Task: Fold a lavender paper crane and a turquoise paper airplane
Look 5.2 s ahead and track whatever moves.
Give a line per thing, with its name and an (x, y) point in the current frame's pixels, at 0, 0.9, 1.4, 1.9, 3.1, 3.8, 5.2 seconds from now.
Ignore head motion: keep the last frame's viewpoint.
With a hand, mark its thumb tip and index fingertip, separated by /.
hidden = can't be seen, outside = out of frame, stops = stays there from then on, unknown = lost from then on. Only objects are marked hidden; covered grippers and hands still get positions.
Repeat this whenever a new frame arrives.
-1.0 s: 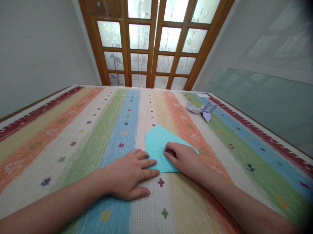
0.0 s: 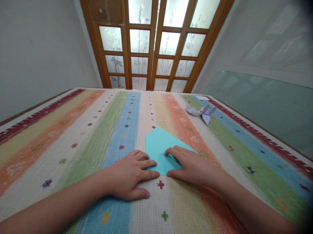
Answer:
turquoise folded paper: (165, 151) (167, 152) (166, 152) (166, 152) (167, 152) (169, 153) (182, 172)
left hand: (151, 200)/(162, 177) (151, 201)/(162, 178) (152, 187)/(155, 181) (151, 186)/(144, 183) (148, 182)/(143, 183) (149, 172)/(150, 152) (145, 155)/(148, 141)
right hand: (170, 174)/(167, 158) (197, 173)/(194, 169) (170, 160)/(165, 155) (165, 176)/(153, 164) (165, 178)/(153, 164) (164, 161)/(157, 150) (177, 146)/(170, 143)

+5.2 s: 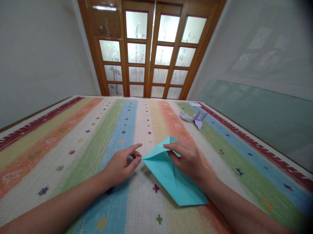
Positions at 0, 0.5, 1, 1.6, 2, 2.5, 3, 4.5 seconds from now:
turquoise folded paper: (175, 174) (168, 189) (166, 191) stops
left hand: (140, 160)/(144, 146) (142, 158)/(144, 150) (141, 163)/(145, 158) (139, 163)/(144, 156) (144, 170)/(148, 169) (146, 176)/(152, 172) (146, 176)/(155, 169) (143, 172)/(154, 166)
right hand: (170, 150)/(164, 148) (165, 162)/(155, 159) (158, 167)/(155, 154) (154, 170)/(152, 154) (156, 162)/(155, 154) (158, 154)/(157, 152) (155, 169)/(155, 153) (156, 165)/(153, 155)

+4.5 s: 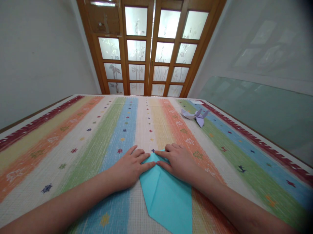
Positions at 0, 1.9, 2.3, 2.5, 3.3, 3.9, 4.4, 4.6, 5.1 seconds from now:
right hand: (158, 162)/(155, 153) (159, 158)/(162, 150) (159, 158)/(162, 151) (159, 159)/(163, 152) (166, 156)/(160, 155) (155, 165)/(155, 150) (158, 163)/(158, 162) (158, 167)/(157, 166) (157, 171)/(153, 170)

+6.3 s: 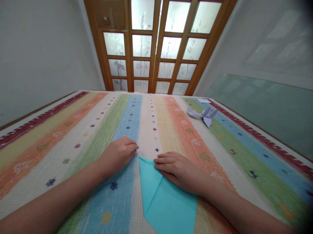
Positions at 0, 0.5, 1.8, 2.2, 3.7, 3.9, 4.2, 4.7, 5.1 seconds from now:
left hand: (135, 151)/(139, 151) (146, 169)/(147, 169) (147, 172)/(149, 167) (147, 172)/(150, 169) (146, 172)/(151, 169) (145, 172)/(150, 169) (147, 170)/(150, 168) (148, 165)/(146, 165) (148, 164)/(150, 158)
right hand: (160, 172)/(152, 169) (160, 172)/(152, 170) (159, 173)/(153, 171) (159, 174)/(153, 172) (214, 165)/(218, 172) (199, 148)/(197, 152) (173, 169)/(169, 170) (163, 175)/(160, 169) (163, 173)/(157, 161)

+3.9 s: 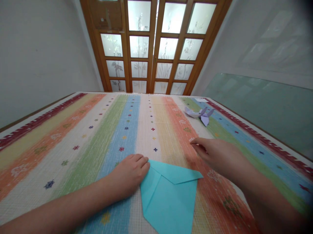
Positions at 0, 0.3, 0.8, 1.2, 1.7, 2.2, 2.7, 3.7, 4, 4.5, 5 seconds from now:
turquoise folded paper: (169, 194) (167, 194) (167, 194) (167, 193) (174, 176) (167, 160) stops
left hand: (143, 172)/(149, 169) (145, 170)/(149, 167) (147, 165)/(144, 165) (147, 163)/(149, 158) (148, 160)/(147, 165) (145, 158)/(151, 151) (143, 162)/(147, 159) (129, 168)/(127, 176) (140, 168)/(142, 168) (147, 172)/(148, 172) (145, 174)/(151, 171)
right hand: (196, 147)/(194, 150) (171, 168)/(167, 169) (161, 174)/(158, 168) (161, 172)/(155, 160) (164, 163)/(156, 159) (153, 187)/(148, 158) (154, 175)/(147, 155) (154, 175)/(148, 156) (156, 175)/(148, 158) (163, 184)/(153, 168) (167, 185)/(150, 178)

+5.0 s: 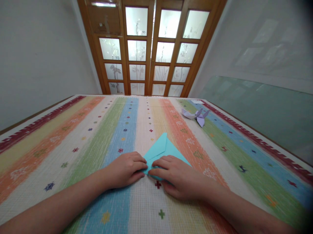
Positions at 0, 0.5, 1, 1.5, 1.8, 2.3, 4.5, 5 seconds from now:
left hand: (144, 174)/(150, 171) (144, 172)/(145, 173) (147, 173)/(150, 172) (147, 177)/(156, 176) (145, 178)/(158, 177) (143, 182)/(154, 184) (133, 192)/(135, 200) (137, 191)/(150, 192)
right hand: (165, 183)/(149, 178) (160, 183)/(149, 175) (164, 170)/(164, 173) (163, 167)/(163, 169) (159, 165)/(159, 167) stops

